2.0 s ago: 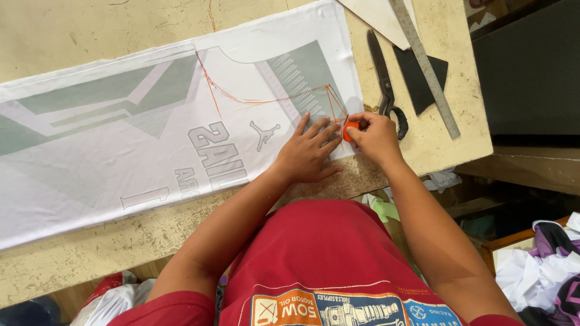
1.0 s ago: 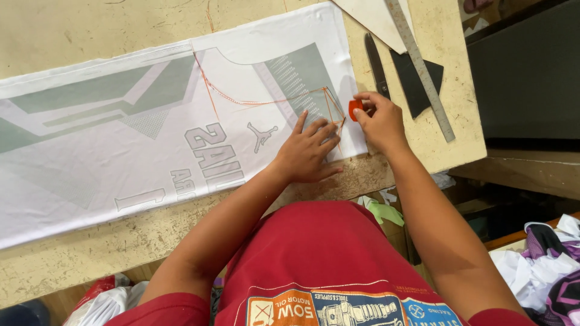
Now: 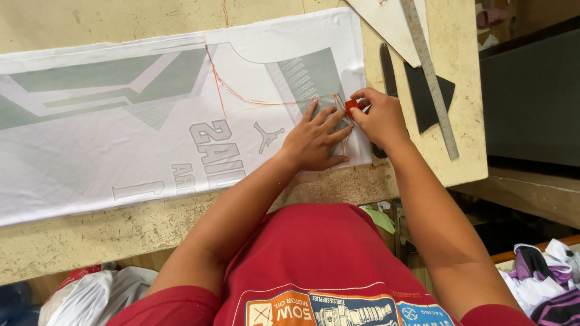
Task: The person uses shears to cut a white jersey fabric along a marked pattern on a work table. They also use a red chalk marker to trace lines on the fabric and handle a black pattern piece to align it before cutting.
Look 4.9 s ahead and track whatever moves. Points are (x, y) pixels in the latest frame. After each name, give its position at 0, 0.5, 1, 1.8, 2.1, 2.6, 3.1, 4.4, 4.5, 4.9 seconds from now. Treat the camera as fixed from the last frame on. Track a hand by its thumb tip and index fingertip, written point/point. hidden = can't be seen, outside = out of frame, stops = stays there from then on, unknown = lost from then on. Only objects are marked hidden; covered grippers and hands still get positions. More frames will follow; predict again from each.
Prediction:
red tailor's chalk: (352, 108) (341, 82) (402, 112) (408, 165) (425, 143) (417, 146) (426, 154) (354, 160) (359, 175) (422, 154)
left hand: (349, 161)/(352, 128) (347, 160)/(351, 128) (346, 161)/(348, 130) (328, 176)/(318, 167) (318, 172)/(313, 168) (320, 171)/(316, 168) (333, 166)/(331, 166) (339, 171)/(339, 166) (337, 171)/(339, 167) (332, 172)/(343, 162)
right hand: (354, 110)/(352, 98) (339, 85)/(343, 77) (402, 111)/(412, 103) (410, 161)/(413, 152) (430, 141)/(434, 134) (418, 146)/(428, 143) (417, 158)/(430, 159) (350, 163)/(357, 154) (354, 181)/(358, 172) (422, 149)/(432, 150)

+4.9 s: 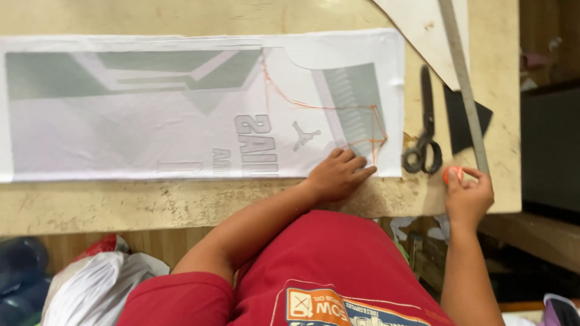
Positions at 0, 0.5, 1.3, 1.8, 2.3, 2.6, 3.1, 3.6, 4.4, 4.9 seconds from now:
black fabric shears: (428, 124) (428, 124) (428, 126) (377, 123) (384, 93) (376, 100) (327, 126) (319, 120) (312, 124) (299, 129)
left hand: (362, 177)/(374, 169) (361, 174)/(359, 173) (360, 175)/(356, 174) (245, 118)/(233, 110) (242, 116)/(233, 108) (241, 113)/(234, 105) (243, 116)/(234, 109) (246, 117)/(236, 109) stops
right hand: (453, 170)/(463, 171) (407, 158)/(413, 162) (426, 162)/(435, 147) (387, 162)/(410, 143) (412, 115)/(423, 90) (404, 118)/(414, 90) (337, 157)/(352, 134) (325, 152)/(343, 136) (317, 159)/(333, 152) (295, 165)/(316, 161)

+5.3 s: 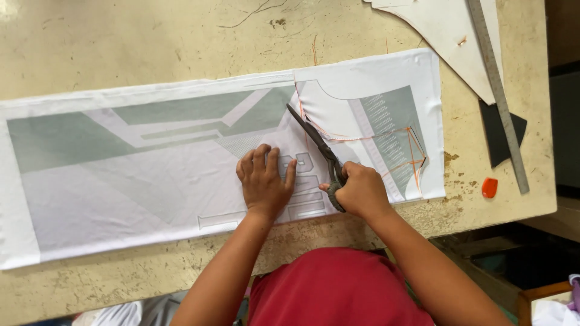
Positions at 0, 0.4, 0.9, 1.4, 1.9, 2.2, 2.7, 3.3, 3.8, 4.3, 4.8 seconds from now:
black fabric shears: (324, 151) (306, 140) (281, 112) (272, 112) (431, 185) (477, 249) outside outside outside outside (572, 203)
white printed jersey fabric: (227, 156) (227, 156) (227, 156) (227, 156) (227, 156) (226, 158) (238, 164) (257, 166) (265, 167) (234, 151) (237, 161)
metal L-square ruler: (489, 59) (489, 59) (489, 59) (489, 59) (489, 59) (489, 59) (489, 59) (489, 59) (489, 59) (489, 59) (480, 33)
left hand: (293, 161)/(277, 153) (292, 162)/(277, 153) (281, 161)/(276, 153) (280, 161)/(276, 153) (292, 158)/(278, 155) (316, 108)/(304, 102) (355, 147)/(363, 145) (409, 202)/(408, 193) (415, 194)/(411, 194) (233, 195)/(235, 198) (213, 227)/(202, 232)
right hand: (332, 185)/(344, 182) (314, 189)/(332, 188) (315, 172)/(315, 168) (302, 160)/(314, 158) (389, 198)/(395, 204) (411, 247)/(416, 253) (444, 249)/(451, 253) (466, 235)/(473, 232) (455, 226)/(461, 224) (459, 209)/(467, 192) (501, 164)/(518, 153)

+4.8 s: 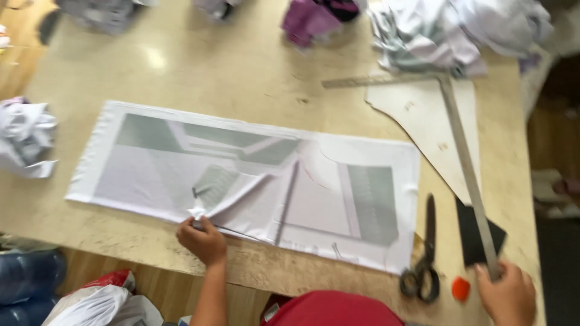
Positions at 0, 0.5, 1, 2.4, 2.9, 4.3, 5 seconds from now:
white printed jersey fabric: (245, 186) (244, 191) (244, 184) (242, 190) (236, 187) (234, 172) (234, 172)
metal L-square ruler: (461, 145) (485, 109) (518, 58) (427, 84) stops
large pattern piece, black with white reverse: (433, 122) (433, 122) (433, 122) (494, 93) (452, 165) (304, 209) (288, 206)
left hand: (201, 217)/(192, 219) (210, 214)/(189, 216) (209, 215)/(194, 215) (207, 214)/(194, 216) (200, 210)/(186, 211) (251, 214)/(255, 207) (247, 210)/(250, 201)

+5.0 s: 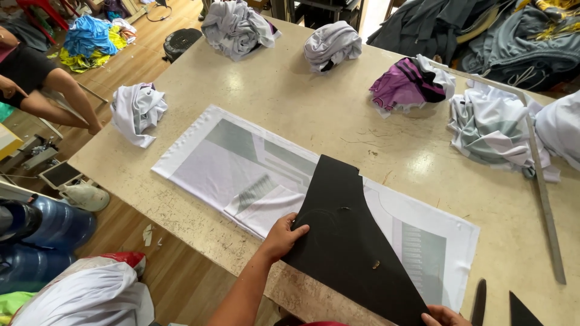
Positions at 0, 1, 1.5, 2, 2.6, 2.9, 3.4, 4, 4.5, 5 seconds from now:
large pattern piece, black with white reverse: (344, 235) (347, 233) (346, 235) (346, 230) (338, 220) (338, 227) (341, 237) stops
left hand: (309, 225)/(311, 219) (313, 240)/(301, 224) (312, 242)/(301, 223) (313, 238)/(296, 212) (313, 229)/(296, 206) (311, 237)/(297, 212) (315, 247)/(301, 221) (314, 249)/(299, 224) (316, 249)/(305, 219) (315, 249)/(305, 219)

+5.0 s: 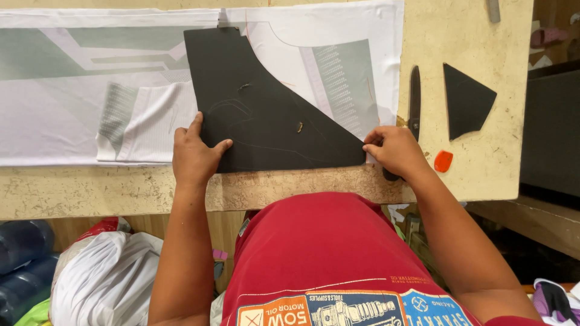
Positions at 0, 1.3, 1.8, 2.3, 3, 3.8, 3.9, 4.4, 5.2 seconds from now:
red tailor's chalk: (443, 161) (443, 161) (443, 161) (443, 161) (443, 161) (451, 152) (427, 123) (272, 69) (333, 118)
large pattern piece, black with white reverse: (257, 113) (257, 112) (257, 115) (258, 118) (256, 117) (254, 115) (256, 117) (256, 128) (256, 117)
left hand: (230, 143)/(199, 115) (230, 143)/(197, 115) (286, 126)/(263, 83) (286, 129)/(262, 88) (312, 134)/(263, 89) (313, 139)/(259, 88) (314, 140)/(261, 88) stops
right hand: (367, 149)/(366, 144) (367, 149)/(366, 144) (368, 149)/(366, 144) (368, 149)/(366, 144) (367, 149)/(366, 144) (441, 159)/(457, 157) (415, 133)/(432, 128) (282, 69)/(282, 58) (341, 119)/(351, 113)

